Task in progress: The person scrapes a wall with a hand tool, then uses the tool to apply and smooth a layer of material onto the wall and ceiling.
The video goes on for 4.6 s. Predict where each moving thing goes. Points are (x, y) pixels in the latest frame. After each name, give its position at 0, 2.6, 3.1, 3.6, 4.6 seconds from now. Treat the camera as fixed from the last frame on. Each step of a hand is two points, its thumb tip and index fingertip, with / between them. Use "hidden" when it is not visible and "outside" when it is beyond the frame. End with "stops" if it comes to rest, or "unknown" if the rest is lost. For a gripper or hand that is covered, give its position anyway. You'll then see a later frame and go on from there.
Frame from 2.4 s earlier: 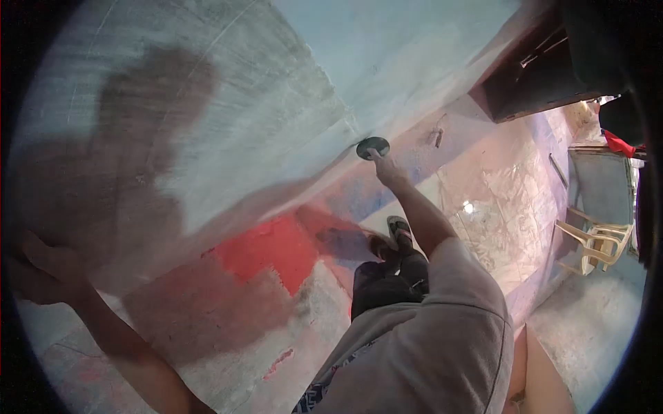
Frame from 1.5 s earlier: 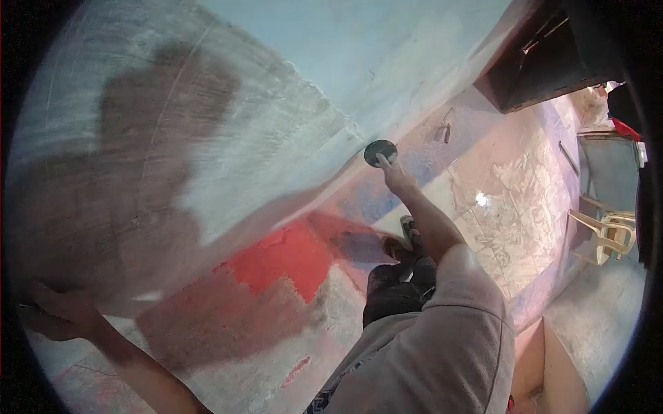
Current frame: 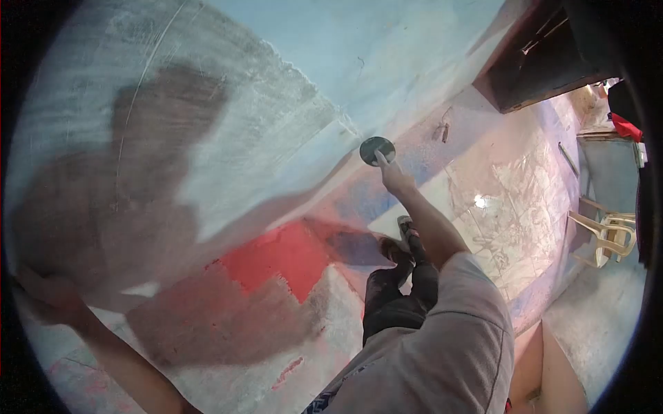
oval-bladed metal trowel with wooden handle: (377, 151) hidden hidden (350, 153) (351, 161)

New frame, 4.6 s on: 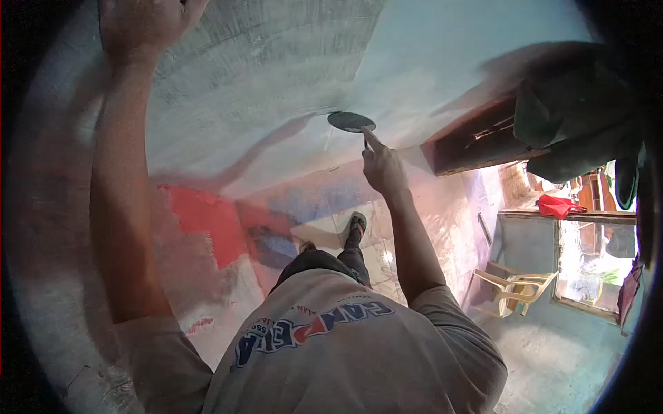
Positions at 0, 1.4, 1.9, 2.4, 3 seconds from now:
right hand: (368, 152)/(366, 130) (373, 151)/(371, 142) (366, 154)/(364, 145) stops

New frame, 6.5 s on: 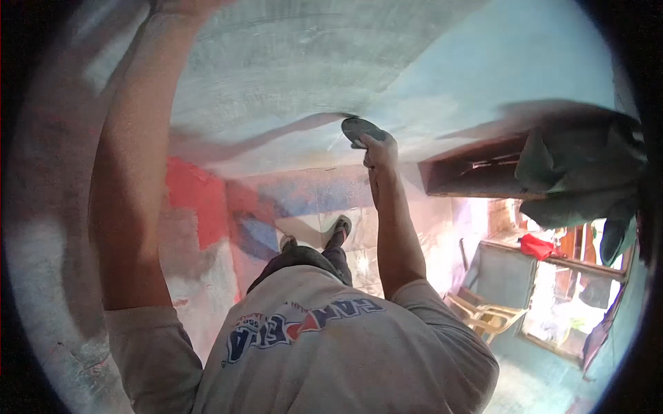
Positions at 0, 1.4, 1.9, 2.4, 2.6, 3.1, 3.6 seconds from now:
oval-bladed metal trowel with wooden handle: hidden (349, 162) (363, 166) (363, 138) (360, 136) (360, 137) (356, 139)

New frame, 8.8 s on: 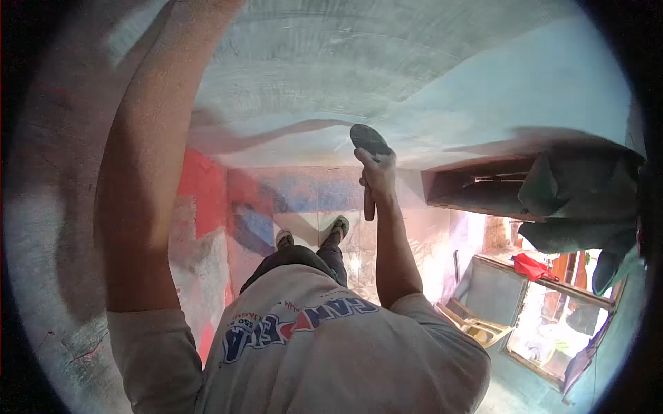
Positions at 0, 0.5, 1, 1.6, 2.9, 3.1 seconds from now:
oval-bladed metal trowel with wooden handle: hidden hidden (382, 154) (369, 144) stops

